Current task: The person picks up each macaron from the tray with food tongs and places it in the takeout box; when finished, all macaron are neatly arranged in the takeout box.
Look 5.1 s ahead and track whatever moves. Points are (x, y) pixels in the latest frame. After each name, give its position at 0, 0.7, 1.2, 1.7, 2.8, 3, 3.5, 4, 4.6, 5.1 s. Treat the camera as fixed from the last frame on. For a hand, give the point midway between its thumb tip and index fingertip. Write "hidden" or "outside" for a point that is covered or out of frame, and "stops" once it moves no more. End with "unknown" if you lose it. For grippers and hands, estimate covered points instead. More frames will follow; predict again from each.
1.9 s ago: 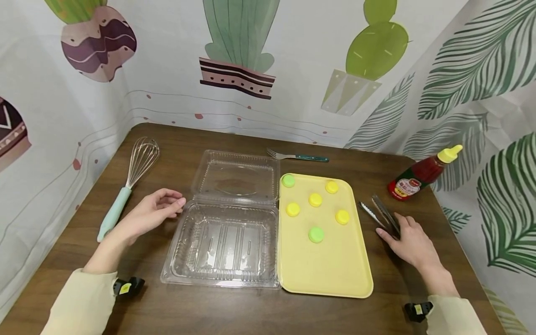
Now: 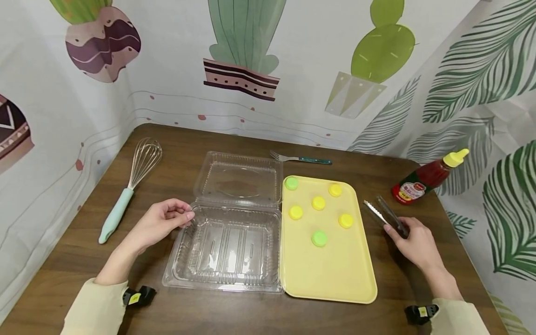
metal food tongs: (387, 218) (383, 203) (371, 195) (359, 196) (355, 195) (355, 195) (350, 192) (332, 186) (294, 189) (264, 200)
yellow macaron: (335, 190) (335, 190) (335, 190) (335, 190) (335, 189) (335, 189) (330, 185) (310, 180) (268, 185) (240, 199)
right hand: (395, 224) (391, 209) (378, 202) (365, 201) (362, 202) (362, 201) (357, 198) (339, 194) (301, 193) (274, 203)

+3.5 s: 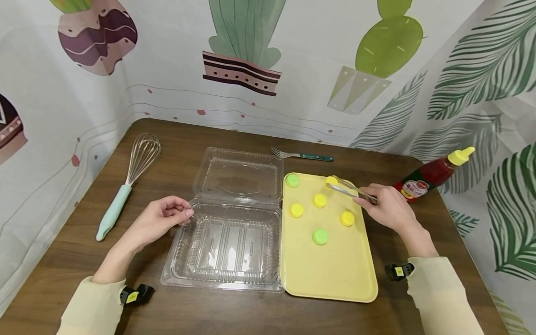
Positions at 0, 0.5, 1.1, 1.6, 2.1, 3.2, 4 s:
metal food tongs: (353, 190) (334, 185) (295, 187) (265, 199) (245, 213) (231, 227) (231, 226)
yellow macaron: (332, 182) (311, 177) (269, 183) (240, 197) (222, 213) (210, 227) (209, 228)
right hand: (359, 197) (341, 192) (302, 192) (275, 202) (255, 215) (241, 231) (239, 229)

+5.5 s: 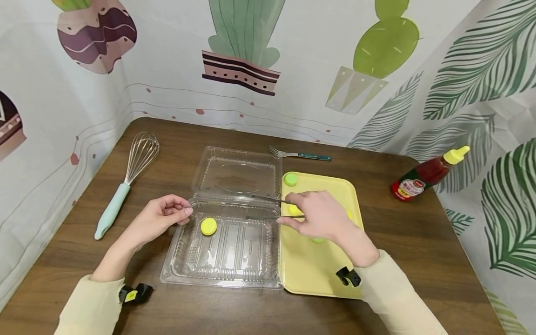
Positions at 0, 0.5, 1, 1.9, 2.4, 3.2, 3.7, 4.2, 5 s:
metal food tongs: (279, 208) (311, 201) (341, 203) (365, 219) (368, 222) (368, 222) (368, 221) (365, 217) (350, 208)
yellow macaron: (348, 215) (348, 215) (348, 215) (348, 215) (348, 215) (345, 216) (344, 214) (340, 209) (326, 202)
right hand: (284, 213) (319, 206) (348, 209) (371, 225) (376, 229) (374, 229) (375, 228) (371, 223) (358, 216)

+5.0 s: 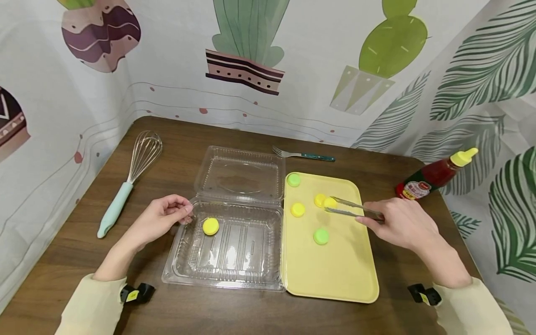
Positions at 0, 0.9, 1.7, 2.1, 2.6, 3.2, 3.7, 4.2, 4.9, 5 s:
metal food tongs: (354, 209) (322, 204) (286, 211) (269, 217) (249, 227) (233, 238) (227, 245) (225, 247) (227, 245) (229, 244)
yellow macaron: (330, 204) (296, 201) (261, 212) (244, 220) (225, 232) (211, 244) (206, 251) stops
right hand: (362, 218) (335, 214) (297, 218) (280, 224) (263, 233) (248, 243) (243, 250) stops

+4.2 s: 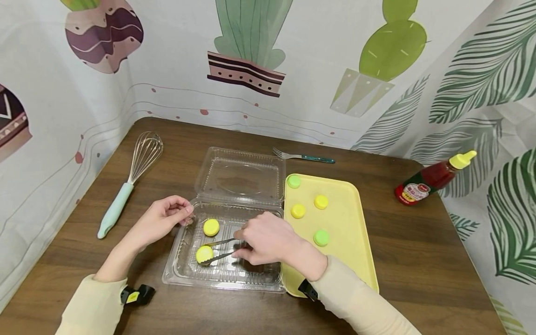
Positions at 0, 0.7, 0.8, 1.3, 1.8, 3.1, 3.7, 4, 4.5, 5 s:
metal food tongs: (226, 248) (228, 245) (230, 244) (240, 239) (252, 231) (311, 219) (333, 227) (340, 233) (345, 238) (347, 241)
right hand: (242, 253) (241, 251) (243, 249) (253, 244) (263, 235) (317, 225) (340, 233) (347, 240) (354, 247) (356, 251)

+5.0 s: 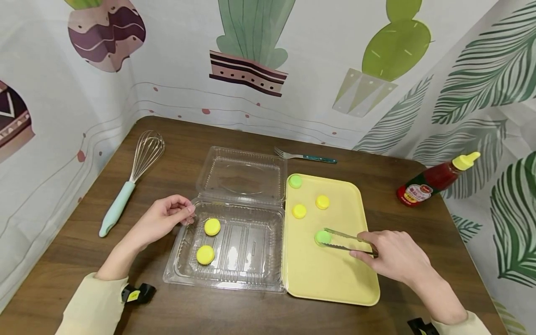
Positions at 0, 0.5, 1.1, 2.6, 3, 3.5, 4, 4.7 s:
metal food tongs: (348, 242) (349, 242) (349, 242) (331, 219) (316, 215) (295, 215) (278, 218) (262, 225)
green macaron: (323, 237) (324, 238) (323, 238) (304, 216) (288, 215) (268, 217) (253, 221) (240, 228)
right hand: (358, 252) (358, 251) (358, 252) (342, 227) (329, 224) (304, 220) (287, 224) (277, 231)

